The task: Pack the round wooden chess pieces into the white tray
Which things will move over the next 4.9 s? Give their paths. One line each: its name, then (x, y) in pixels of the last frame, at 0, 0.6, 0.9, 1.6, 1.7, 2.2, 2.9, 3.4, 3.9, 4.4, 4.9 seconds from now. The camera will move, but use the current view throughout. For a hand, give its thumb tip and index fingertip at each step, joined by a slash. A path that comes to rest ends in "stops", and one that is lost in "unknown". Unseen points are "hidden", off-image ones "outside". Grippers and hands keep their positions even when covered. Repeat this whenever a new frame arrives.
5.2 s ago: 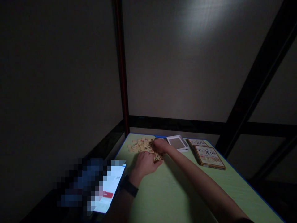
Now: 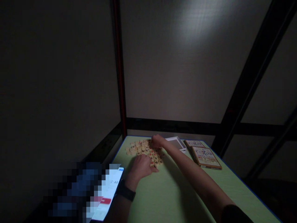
left hand: (157, 171)/(149, 167) (156, 171)/(149, 167) (156, 171)/(149, 167) (157, 170)/(149, 167) (157, 170)/(149, 167) (157, 171)/(150, 168) (157, 169)/(153, 170) (127, 152)/(129, 152) (126, 156)/(129, 156) (131, 161)/(134, 158) (131, 158)/(134, 155)
right hand: (154, 148)/(153, 144) (159, 146)/(156, 145) (160, 146)/(157, 147) (159, 144)/(158, 143) (160, 144)/(159, 142) (161, 146)/(158, 146) (146, 146)/(141, 144) (140, 148)/(134, 149) (133, 152)/(130, 153) (144, 142)/(139, 143) (146, 154)/(139, 154)

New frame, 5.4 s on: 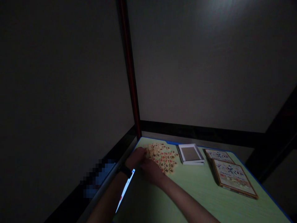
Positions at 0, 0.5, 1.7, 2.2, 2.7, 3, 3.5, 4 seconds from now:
left hand: (143, 155)/(145, 157) (141, 155)/(142, 156) (137, 153)/(140, 153) (138, 153)/(141, 154) (140, 156)/(142, 157) (139, 154)/(141, 155) (142, 152)/(145, 153) (139, 152)/(141, 153)

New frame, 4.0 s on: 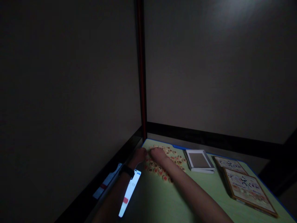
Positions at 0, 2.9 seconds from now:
left hand: (145, 154)/(147, 155) (149, 148)/(151, 149)
right hand: (153, 155)/(151, 153) (154, 148)/(151, 147)

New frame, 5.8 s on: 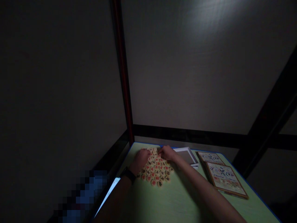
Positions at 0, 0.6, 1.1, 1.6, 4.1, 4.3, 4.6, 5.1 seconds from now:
left hand: (147, 155)/(150, 158) (143, 153)/(146, 151) (138, 150)/(141, 150) (139, 152)/(141, 155) unknown
right hand: (162, 155)/(159, 156) (161, 152)/(158, 154) (147, 153)/(142, 153) (146, 156)/(142, 157) (160, 149)/(159, 150) (155, 153)/(154, 153) (155, 153)/(152, 152) (141, 148)/(139, 148)

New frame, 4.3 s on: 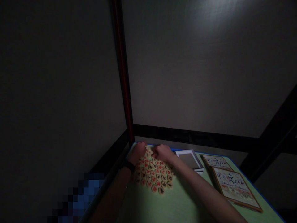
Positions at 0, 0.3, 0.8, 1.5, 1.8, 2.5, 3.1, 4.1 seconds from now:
left hand: (145, 149)/(147, 148) (143, 152)/(144, 152) (136, 147)/(138, 150) (139, 150)/(142, 152) (147, 150)/(150, 148) (151, 149)/(153, 149) (149, 146)/(151, 146) (148, 151)/(149, 154)
right hand: (155, 155)/(155, 155) (155, 155)/(153, 153) (141, 149)/(139, 149) (156, 152)/(154, 153) (161, 146)/(157, 148) (159, 148)/(156, 149) (154, 148)/(152, 149) unknown

